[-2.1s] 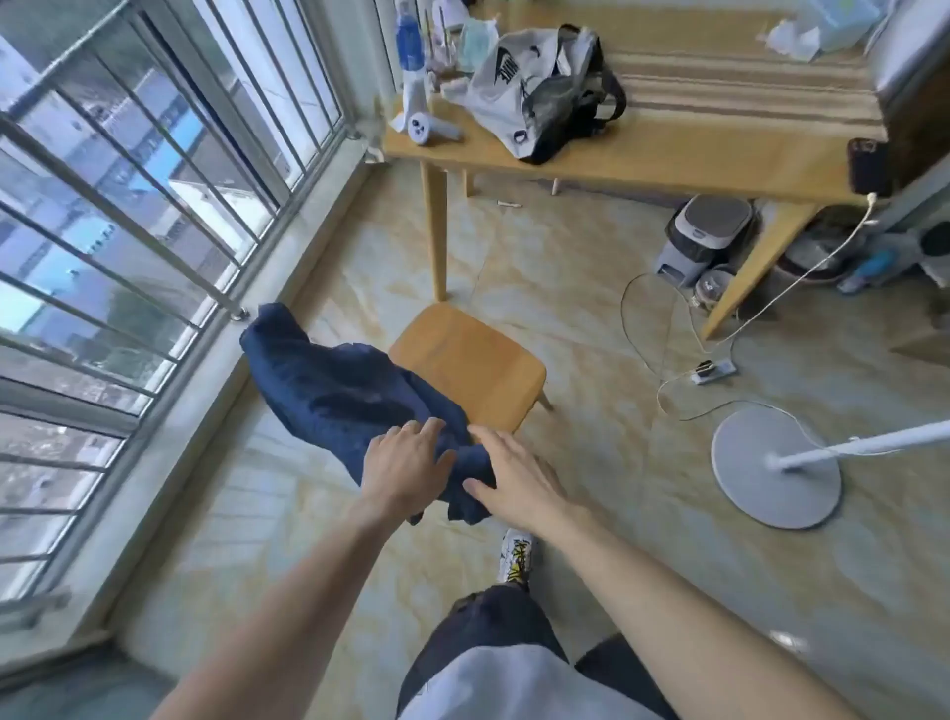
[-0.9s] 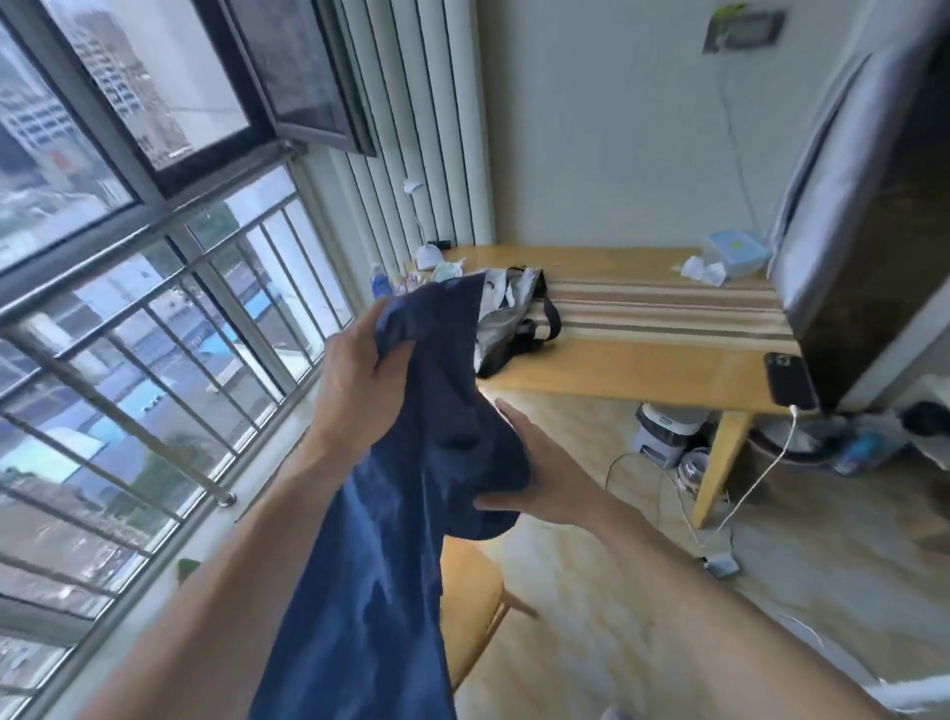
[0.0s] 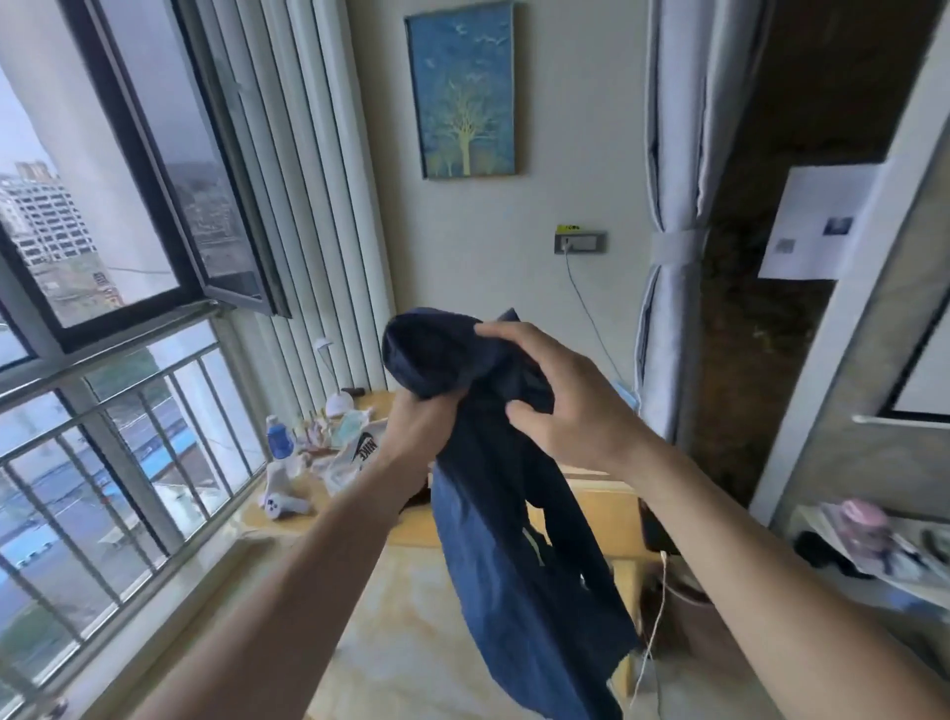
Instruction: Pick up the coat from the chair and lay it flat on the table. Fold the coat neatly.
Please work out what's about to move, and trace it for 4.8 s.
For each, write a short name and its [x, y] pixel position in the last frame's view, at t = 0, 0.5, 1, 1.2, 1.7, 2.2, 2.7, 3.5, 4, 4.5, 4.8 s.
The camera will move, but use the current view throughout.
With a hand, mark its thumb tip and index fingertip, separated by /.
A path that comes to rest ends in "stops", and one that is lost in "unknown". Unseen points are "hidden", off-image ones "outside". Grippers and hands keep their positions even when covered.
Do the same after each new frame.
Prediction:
navy blue hooded jacket: [505, 512] [474, 431] [466, 458] [454, 444] [438, 419] [403, 448] [473, 427] [504, 440] [503, 459] [509, 513] [510, 549]
left hand: [470, 379]/[473, 369] [426, 270]/[429, 276] [411, 295]/[416, 323] [383, 276]/[416, 337] [388, 326]/[390, 332] [370, 364]/[369, 379] [373, 374]/[398, 362] [447, 412]/[443, 406] [440, 472]/[439, 462] [417, 486]/[425, 471] [435, 475]/[435, 465]
right hand: [506, 405]/[483, 331] [622, 346]/[604, 358] [464, 373]/[476, 356] [474, 324]/[465, 330] [481, 304]/[496, 298] [486, 369]/[494, 370] [532, 352]/[531, 338] [540, 392]/[549, 383] [544, 520]/[557, 497] [577, 527]/[567, 511] [554, 524]/[563, 505]

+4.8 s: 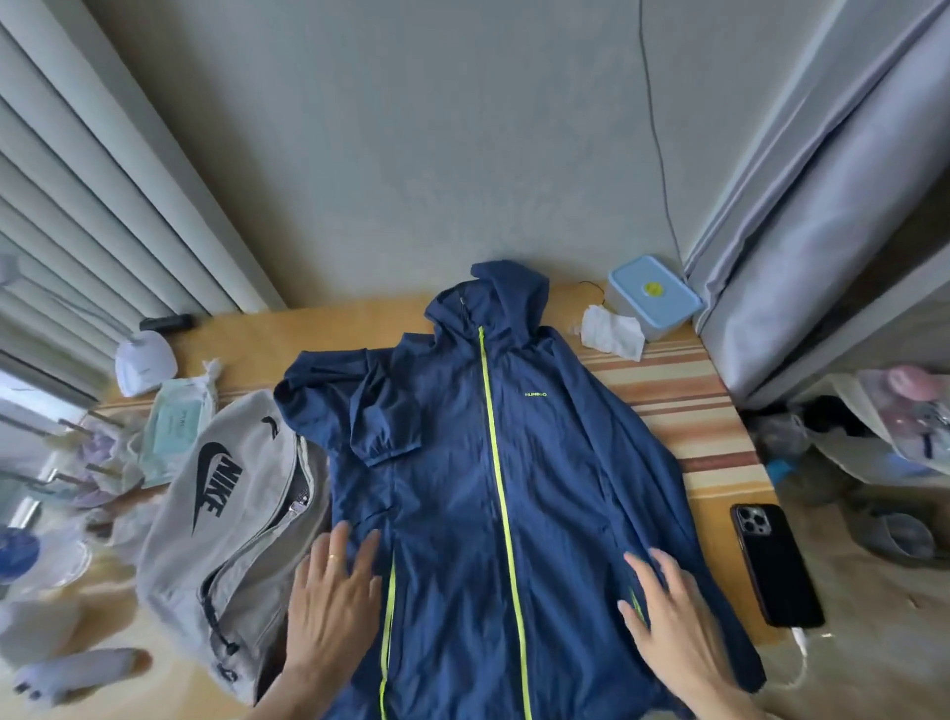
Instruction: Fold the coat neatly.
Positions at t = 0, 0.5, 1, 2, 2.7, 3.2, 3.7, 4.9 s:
navy blue hooded jacket: [502, 512] [502, 512] [490, 524] [506, 572] [463, 552] [474, 540] [474, 545] [493, 548]
left hand: [376, 589]/[370, 547] [450, 324]/[429, 320] [414, 353]/[427, 338] [512, 454]/[504, 423] [686, 423]/[657, 408] [477, 335]/[487, 350] [358, 446]/[356, 451] [387, 407]/[401, 423]
right hand: [621, 626]/[628, 575] [520, 299]/[542, 298] [531, 330]/[515, 329] [622, 523]/[642, 479] [695, 377]/[680, 384] [606, 423]/[603, 397] [576, 396]/[557, 369] [515, 414]/[516, 395]

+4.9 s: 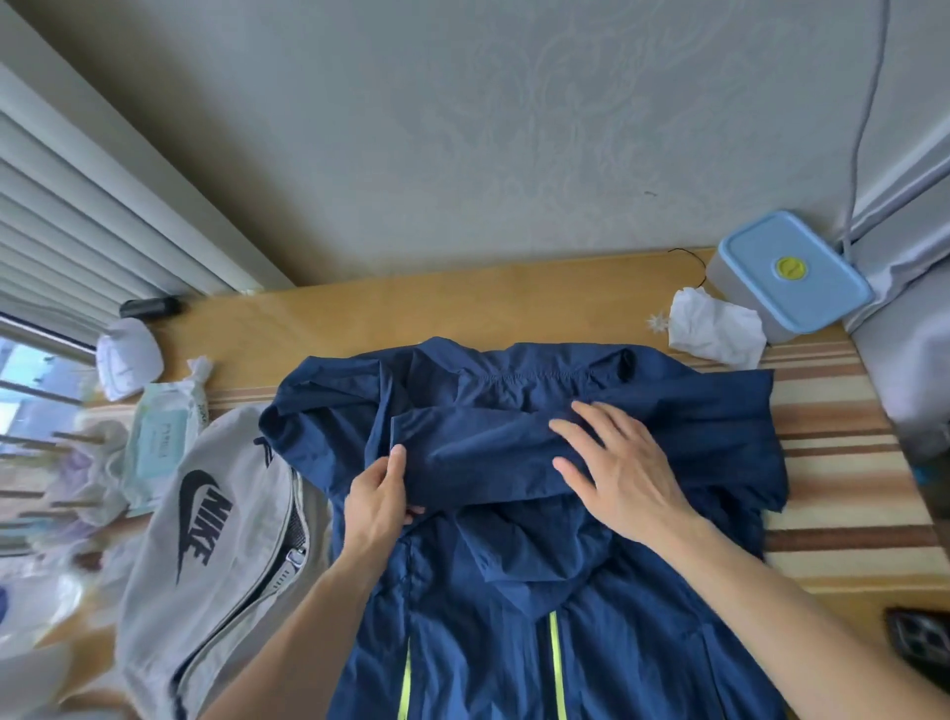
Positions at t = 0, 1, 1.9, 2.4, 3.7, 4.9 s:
navy blue hooded jacket: [534, 549] [534, 532] [548, 541] [551, 545] [554, 666] [603, 558]
left hand: [396, 449]/[415, 467] [345, 451]/[341, 453] [444, 483]/[416, 444] [406, 441]/[387, 391] outside [407, 472]/[383, 427]
right hand: [572, 459]/[574, 429] [415, 528]/[434, 461] [717, 448]/[731, 442] [743, 420]/[769, 390] outside [799, 471]/[825, 447]

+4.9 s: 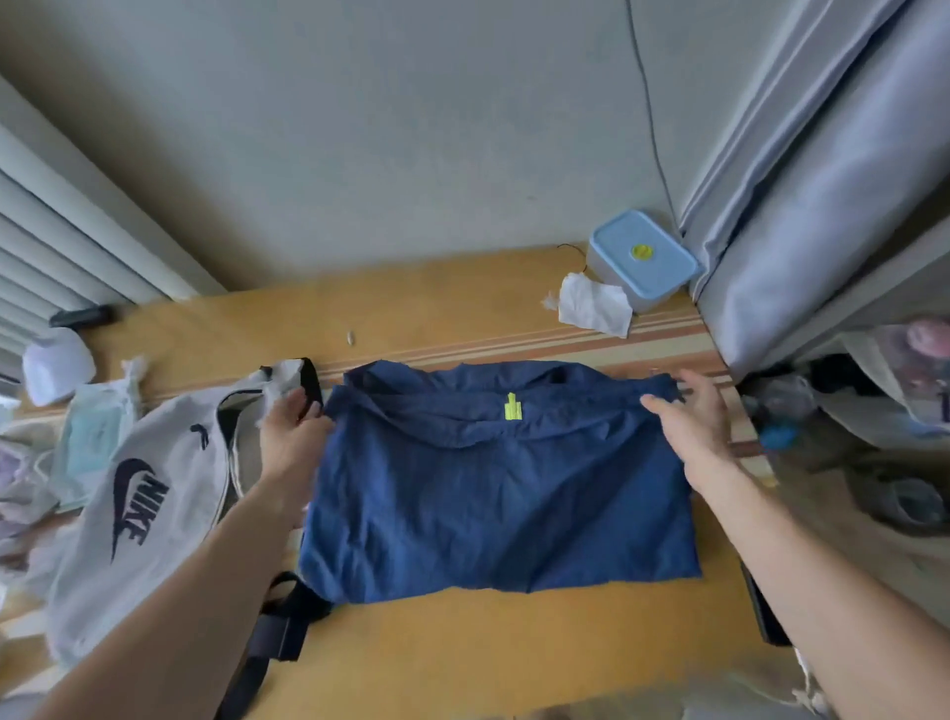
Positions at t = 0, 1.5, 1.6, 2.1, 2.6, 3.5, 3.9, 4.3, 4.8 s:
navy blue hooded jacket: [502, 482] [507, 465] [511, 467] [594, 430] [595, 467] [604, 470] [567, 458] stops
left hand: [333, 427]/[311, 395] [369, 494]/[338, 484] [377, 497]/[366, 497] [616, 455]/[591, 442] [559, 450]/[567, 407] [533, 509]/[553, 519] [493, 441]/[477, 462] [540, 466]/[524, 425] [516, 460]/[468, 430]
right hand: [645, 395]/[665, 378] [465, 496]/[489, 450] [466, 496]/[490, 450] [627, 441]/[598, 433] [600, 458]/[606, 417] [630, 493]/[607, 484] [617, 435]/[635, 461] [557, 475]/[560, 431] [565, 463]/[566, 422]

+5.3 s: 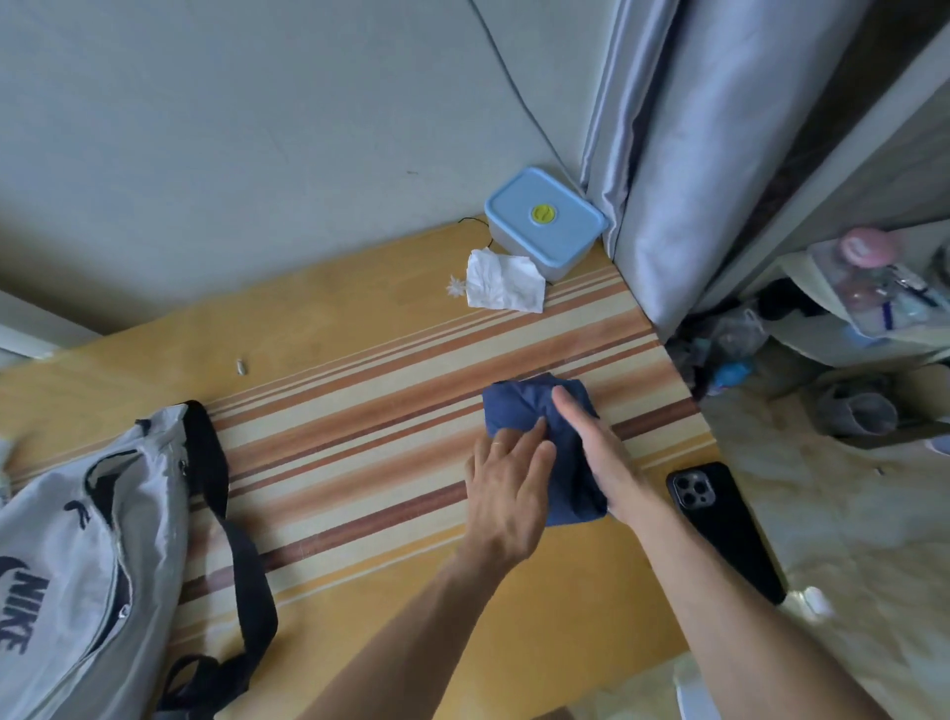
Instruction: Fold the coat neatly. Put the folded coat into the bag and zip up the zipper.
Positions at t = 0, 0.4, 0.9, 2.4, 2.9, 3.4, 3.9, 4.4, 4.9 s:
navy blue hooded jacket: [549, 448] [557, 443] [537, 459] outside [10, 647] hidden hidden hidden hidden
light grey Nike bag: [86, 579] [86, 579] [86, 579] outside [3, 639] [49, 638] [1, 660] [22, 658] [57, 626]
left hand: [540, 448]/[552, 455] [564, 466]/[554, 419] [548, 476]/[530, 463] outside outside outside outside outside outside
right hand: [547, 392]/[535, 411] [574, 448]/[570, 406] [554, 445]/[544, 413] outside/[3, 545] outside/[30, 581] outside outside outside [34, 429]/[33, 435]

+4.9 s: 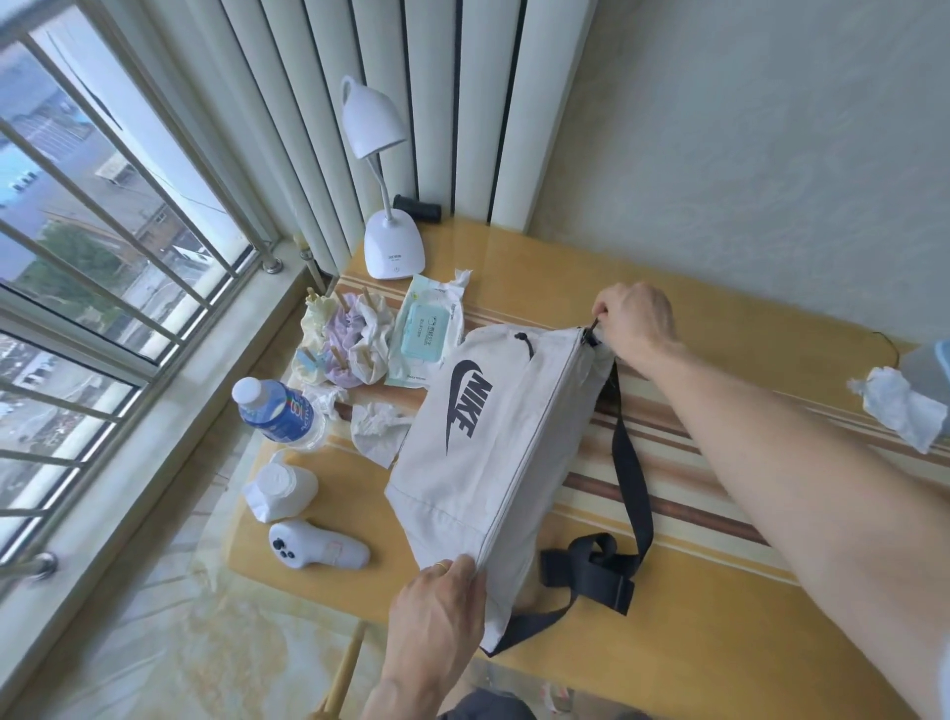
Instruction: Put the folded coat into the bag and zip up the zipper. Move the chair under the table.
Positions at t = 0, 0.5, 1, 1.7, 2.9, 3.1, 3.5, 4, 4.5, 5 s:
light grey Nike bag: [497, 445] [476, 476] stops
wooden chair: [335, 690] [335, 690] [335, 690] [335, 690] [335, 690] [335, 690] [335, 690] [335, 690] outside outside
left hand: [476, 580]/[455, 602] [496, 565]/[502, 514] [491, 704]/[478, 654] outside unknown
right hand: [614, 316]/[600, 317] [510, 504]/[507, 461] [594, 683]/[587, 605] outside unknown

